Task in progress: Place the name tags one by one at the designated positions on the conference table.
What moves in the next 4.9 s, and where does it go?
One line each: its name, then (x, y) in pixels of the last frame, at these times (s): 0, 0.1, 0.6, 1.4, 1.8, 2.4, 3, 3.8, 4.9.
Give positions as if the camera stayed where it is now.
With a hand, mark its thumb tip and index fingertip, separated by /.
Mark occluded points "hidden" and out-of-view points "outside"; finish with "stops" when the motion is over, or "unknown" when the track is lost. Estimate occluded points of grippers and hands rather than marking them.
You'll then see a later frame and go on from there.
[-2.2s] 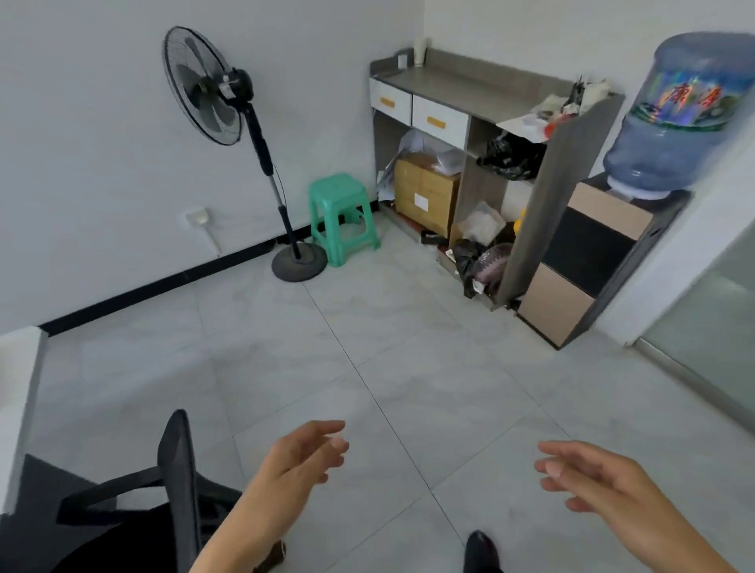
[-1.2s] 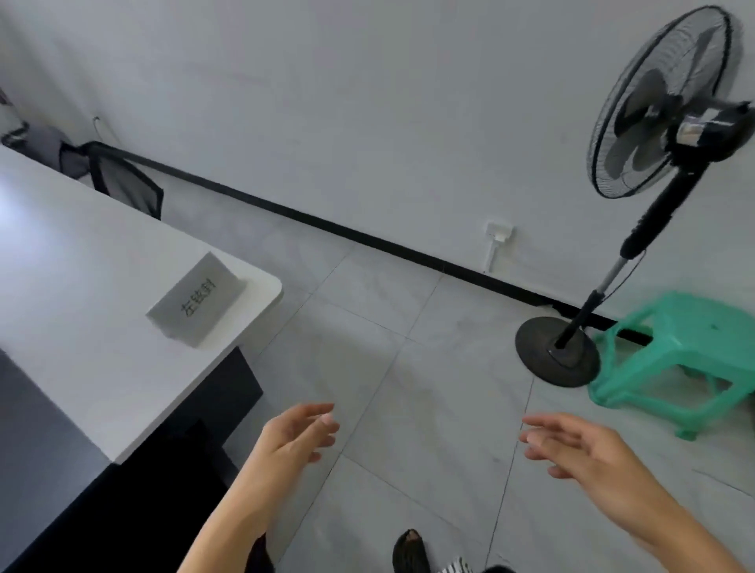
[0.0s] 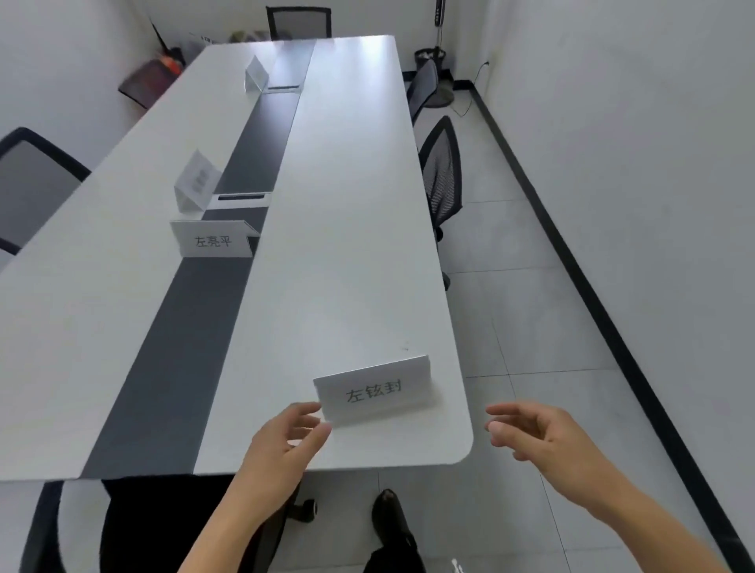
white name tag reading 左铉封: (374, 390) (374, 390) (376, 387) (472, 329) (524, 287) (648, 241) (565, 146) (437, 95) (361, 119)
white name tag reading 李杰: hidden hidden hidden (374, 383) (390, 326) (518, 248) (452, 162) (397, 133) (297, 171)
left hand: (327, 422)/(326, 402) (329, 398)/(321, 372) (330, 386)/(331, 367) (344, 397)/(344, 366) (359, 339)/(361, 329) (496, 264)/(490, 267) (436, 166)/(428, 175) (395, 138)/(390, 140) (292, 177)/(277, 173)
right hand: (489, 429)/(482, 414) (465, 401)/(462, 387) (407, 381)/(405, 351) (506, 324)/(494, 324) (566, 293)/(547, 288) (713, 230)/(686, 230) (601, 125)/(586, 130) (452, 65)/(443, 83) (364, 90)/(361, 107)

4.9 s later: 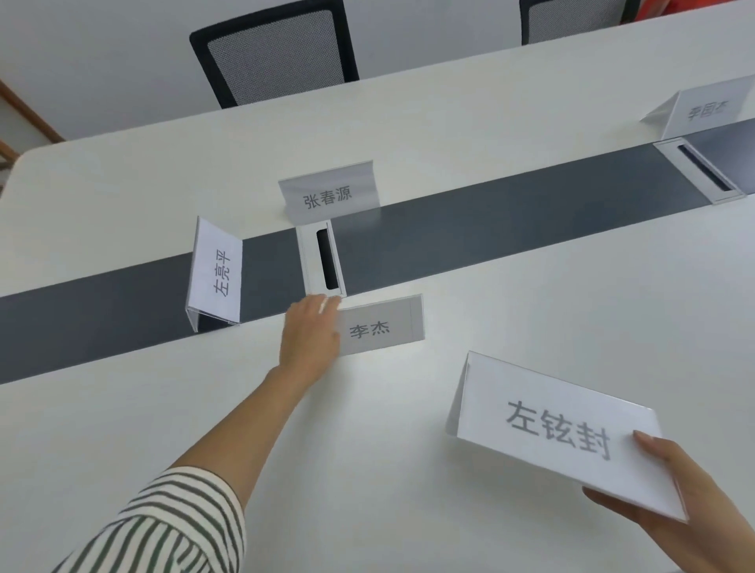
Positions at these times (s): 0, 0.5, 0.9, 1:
white name tag reading 左铉封: (559, 430) (569, 441) (622, 474) (648, 489)
white name tag reading 李杰: (366, 327) (366, 310) stops
left hand: (331, 330)/(336, 300) (347, 320)/(359, 278) (353, 317)/(360, 272) (373, 317)/(375, 282)
right hand: (632, 435)/(597, 424) (653, 466)/(609, 441) (716, 494)/(666, 473) outside/(702, 493)

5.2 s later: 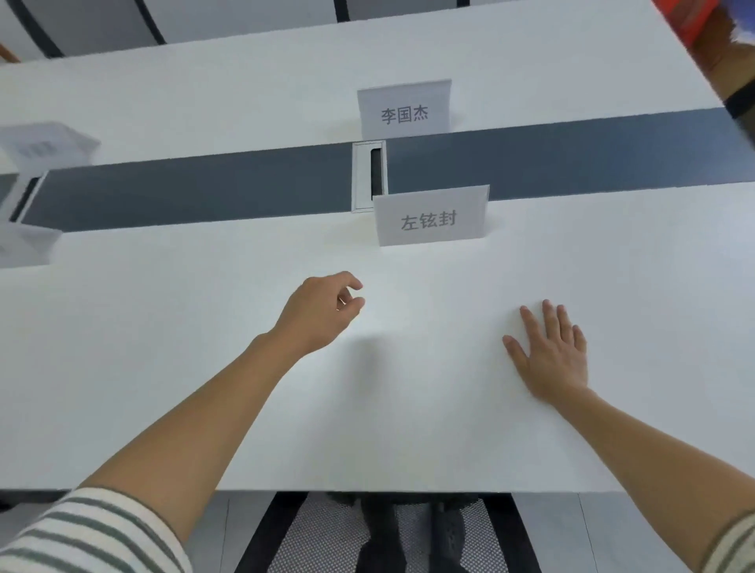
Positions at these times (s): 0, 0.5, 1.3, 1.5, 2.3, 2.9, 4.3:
left hand: (360, 298)/(360, 291) outside outside outside outside outside outside
right hand: (511, 337)/(529, 311) (363, 547)/(364, 522) outside outside outside outside outside

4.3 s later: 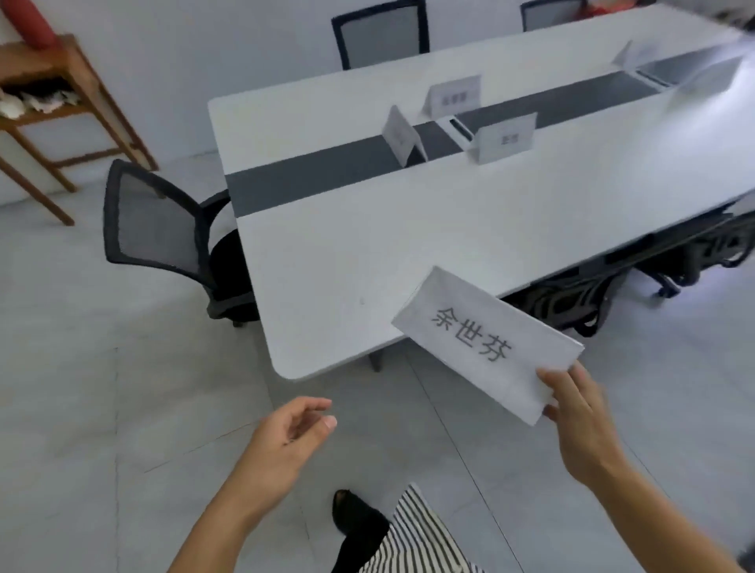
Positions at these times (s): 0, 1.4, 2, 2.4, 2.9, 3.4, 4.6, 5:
white name tag reading 余世芬: (484, 340) outside outside outside outside outside outside outside
left hand: (333, 421)/(338, 408) outside outside outside outside outside outside outside
right hand: (539, 370)/(529, 360) outside outside outside outside outside outside outside

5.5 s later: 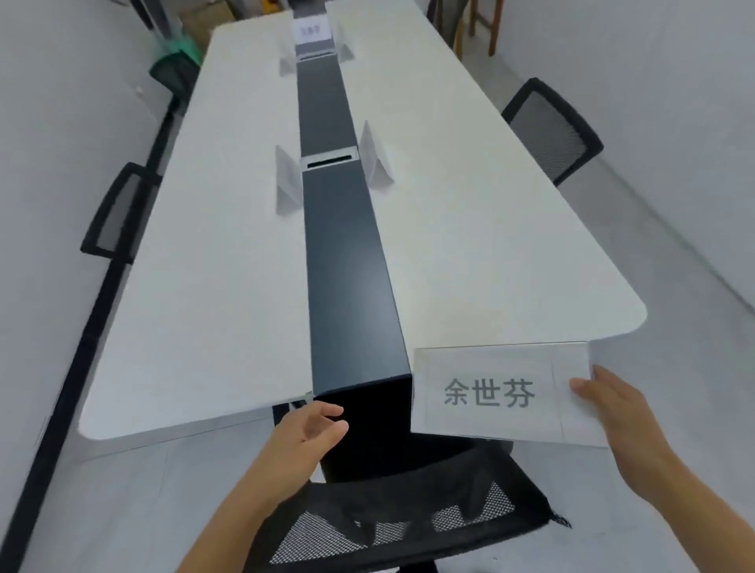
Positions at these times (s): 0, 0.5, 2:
white name tag reading 余世芬: (503, 393) (391, 294) (332, 220)
left hand: (347, 423)/(350, 416) (312, 329)/(297, 325) (316, 334)/(300, 333)
right hand: (574, 383)/(556, 379) (426, 280)/(423, 277) (340, 232)/(334, 200)

